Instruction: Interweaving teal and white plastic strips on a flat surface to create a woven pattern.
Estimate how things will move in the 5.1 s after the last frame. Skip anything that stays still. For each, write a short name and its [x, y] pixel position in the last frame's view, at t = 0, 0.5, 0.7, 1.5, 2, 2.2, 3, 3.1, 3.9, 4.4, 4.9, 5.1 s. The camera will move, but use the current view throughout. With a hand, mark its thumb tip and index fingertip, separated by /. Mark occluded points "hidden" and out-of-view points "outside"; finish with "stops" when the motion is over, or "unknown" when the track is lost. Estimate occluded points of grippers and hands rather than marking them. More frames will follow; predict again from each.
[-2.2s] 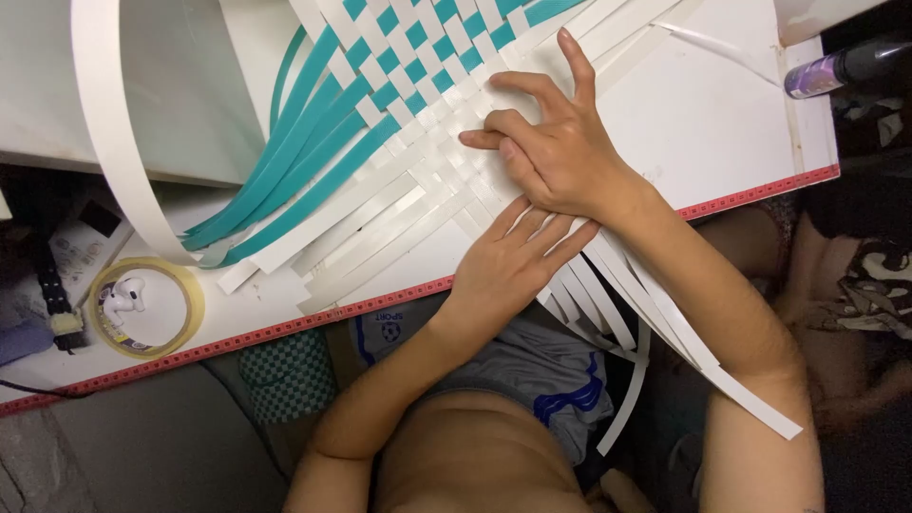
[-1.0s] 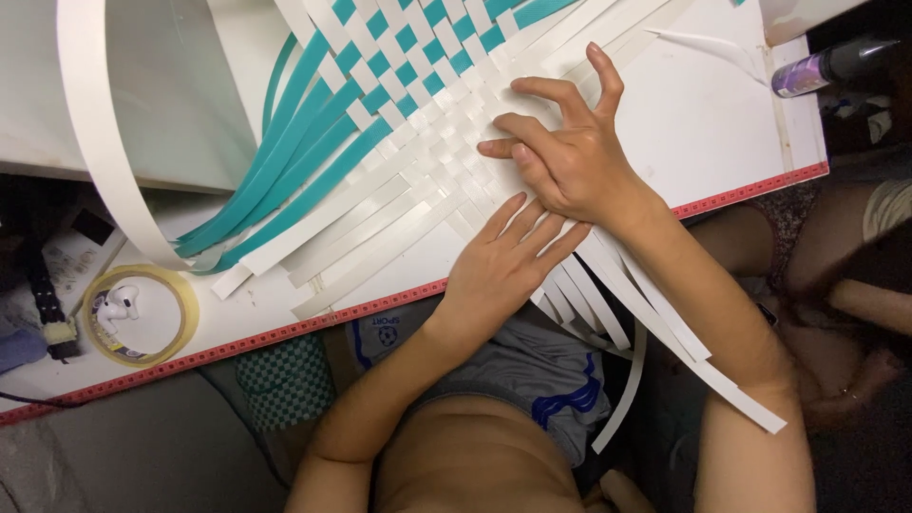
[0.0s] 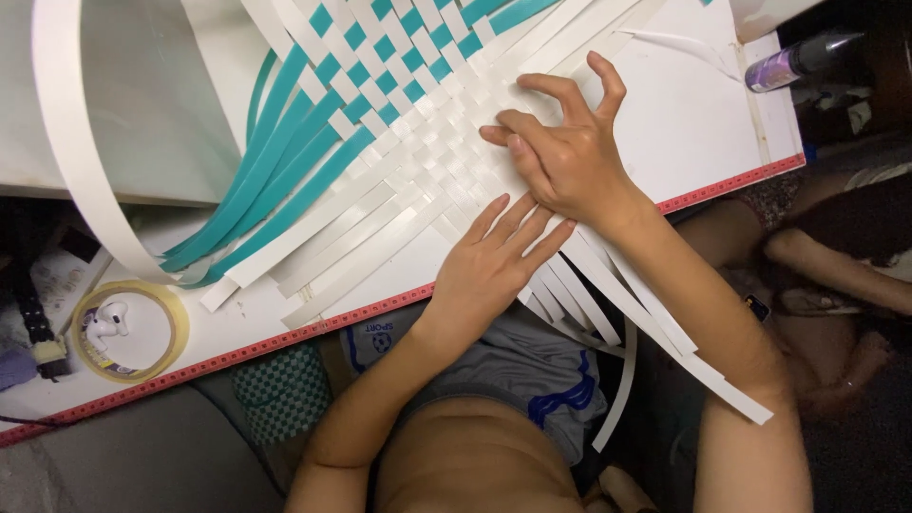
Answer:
left hand: [514, 239]/[572, 219] [521, 238]/[570, 221] [523, 238]/[569, 223] [511, 234]/[573, 216] [535, 240]/[568, 222] [512, 241]/[573, 220] [464, 277]/[458, 244] [385, 226]/[390, 198] [416, 214]/[399, 161] [417, 219]/[412, 155] [420, 214]/[414, 163] [421, 211]/[412, 161]
right hand: [515, 131]/[497, 125] [533, 167]/[505, 162] [526, 171]/[499, 158] [556, 155]/[524, 147] [518, 186]/[494, 163] [526, 164]/[495, 164] [508, 166]/[491, 158] [506, 166]/[490, 155] [499, 165]/[487, 155] [499, 173]/[487, 154] [499, 169]/[477, 133] [484, 151]/[469, 91]

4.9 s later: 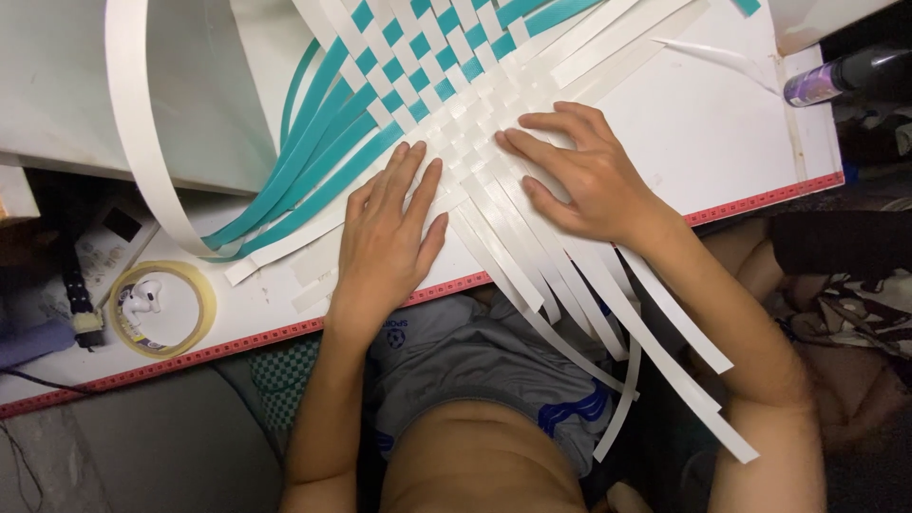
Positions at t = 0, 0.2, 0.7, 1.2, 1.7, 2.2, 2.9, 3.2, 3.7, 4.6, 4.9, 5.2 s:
left hand: [443, 215]/[440, 164] [444, 211]/[439, 162] [446, 208]/[440, 166] [481, 181]/[458, 144] [487, 175]/[464, 133] [486, 172]/[462, 131] [488, 170]/[462, 131] [487, 170]/[460, 126] [490, 170]/[458, 124] [495, 172]/[448, 98] [500, 176]/[434, 84] [500, 176]/[431, 86]
right hand: [525, 174]/[504, 137] [511, 155]/[499, 96] [485, 133]/[463, 113] [486, 136]/[469, 121] [484, 133]/[463, 83] [485, 132]/[464, 87] [461, 106]/[442, 57] [465, 114]/[446, 68] [584, 59]/[605, 37] [467, 81]/[447, 56] [463, 82]/[450, 71] [435, 80]/[409, 55]

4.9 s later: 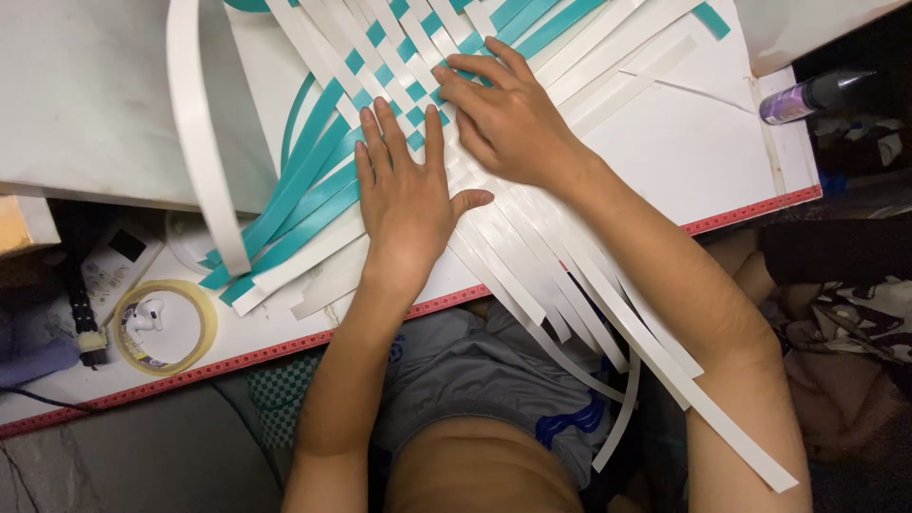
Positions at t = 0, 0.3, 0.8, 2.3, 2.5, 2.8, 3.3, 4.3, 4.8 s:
teal and white woven strip mat: [449, 130] [449, 131] [450, 130] [465, 148] [475, 144] [480, 142] [468, 147] [472, 143] [477, 142]
left hand: [493, 192]/[429, 107] [493, 192]/[426, 109] [492, 194]/[426, 99] [509, 224]/[420, 106] stops
right hand: [455, 105]/[442, 95] [429, 103]/[404, 81] [430, 105]/[411, 76] [444, 115]/[433, 97] [621, 99]/[597, 63] [665, 124]/[626, 114] [447, 123]/[433, 88] [474, 66]/[447, 28] [499, 86]/[476, 73]

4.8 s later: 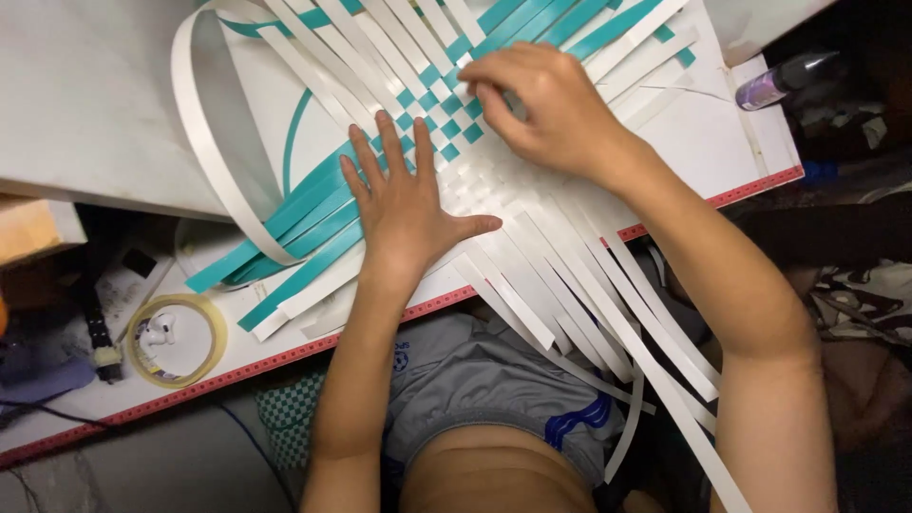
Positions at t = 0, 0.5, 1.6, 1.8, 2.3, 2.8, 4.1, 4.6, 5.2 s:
right hand: [481, 89]/[459, 78] [521, 214]/[500, 177] [479, 155]/[467, 113] [475, 161]/[466, 114] [473, 165]/[464, 118] [472, 169]/[462, 120] [453, 151]/[424, 99] [443, 144]/[421, 99] [445, 144]/[420, 101]

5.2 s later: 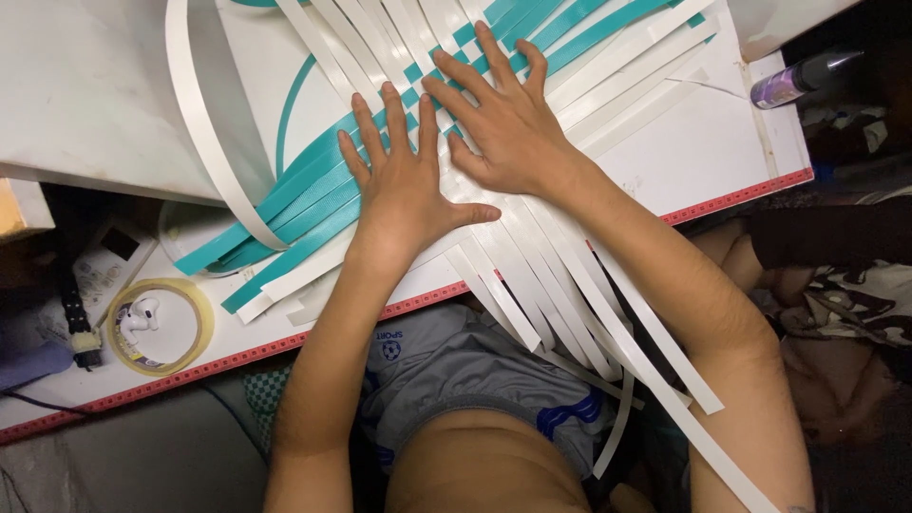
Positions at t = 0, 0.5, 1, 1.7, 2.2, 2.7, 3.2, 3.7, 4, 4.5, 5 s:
teal and white woven strip mat: [463, 131] [468, 130] [470, 129] [469, 127] [468, 131] [468, 130] [467, 131] [469, 131] [470, 129] [470, 124] [486, 119]
left hand: [503, 213]/[420, 91] [503, 215]/[422, 92] [504, 214]/[423, 92] [503, 214]/[423, 91] [503, 214]/[424, 91] [505, 215]/[424, 91] [503, 216]/[429, 89] [502, 218]/[450, 83] [503, 205]/[454, 90] [504, 200]/[470, 94] [516, 192]/[467, 95]
right hand: [451, 131]/[426, 83] [505, 77]/[485, 48] [516, 97]/[494, 56] [514, 114]/[487, 76] [479, 112]/[462, 65] [473, 107]/[464, 71] [471, 107]/[464, 75] [471, 108]/[464, 74] [472, 99]/[460, 45] [486, 87]/[466, 43] [498, 86]/[464, 43]

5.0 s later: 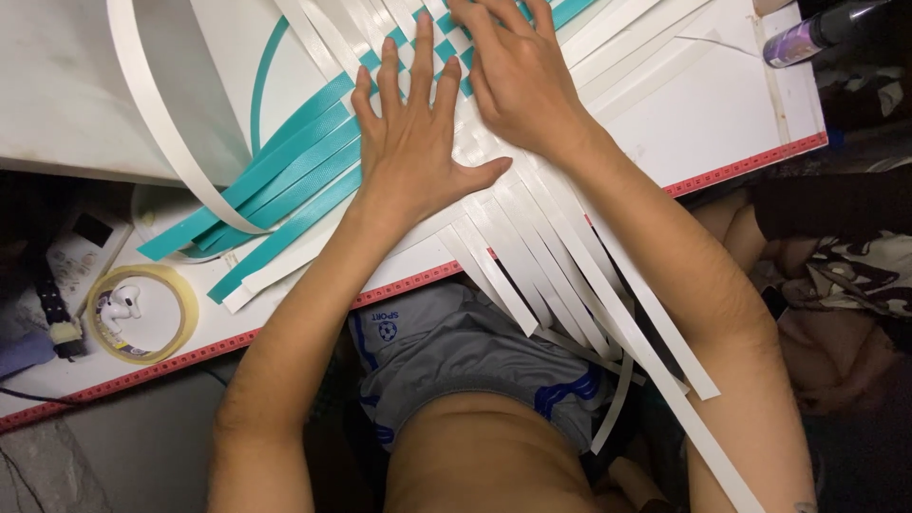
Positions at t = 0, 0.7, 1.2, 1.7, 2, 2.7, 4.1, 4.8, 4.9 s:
left hand: [509, 166]/[454, 60] [525, 177]/[451, 58] [529, 180]/[461, 37] [528, 180]/[499, 52] [526, 181]/[481, 43] [525, 183]/[477, 43] [524, 182]/[490, 46] stops
right hand: [487, 49]/outside [509, 19]/outside [574, 177]/[556, 158] [551, 187]/[547, 150] [550, 187]/[547, 155] [552, 178]/[545, 156] [534, 112]/[516, 92] [517, 116]/[493, 64] [520, 113]/[498, 80]

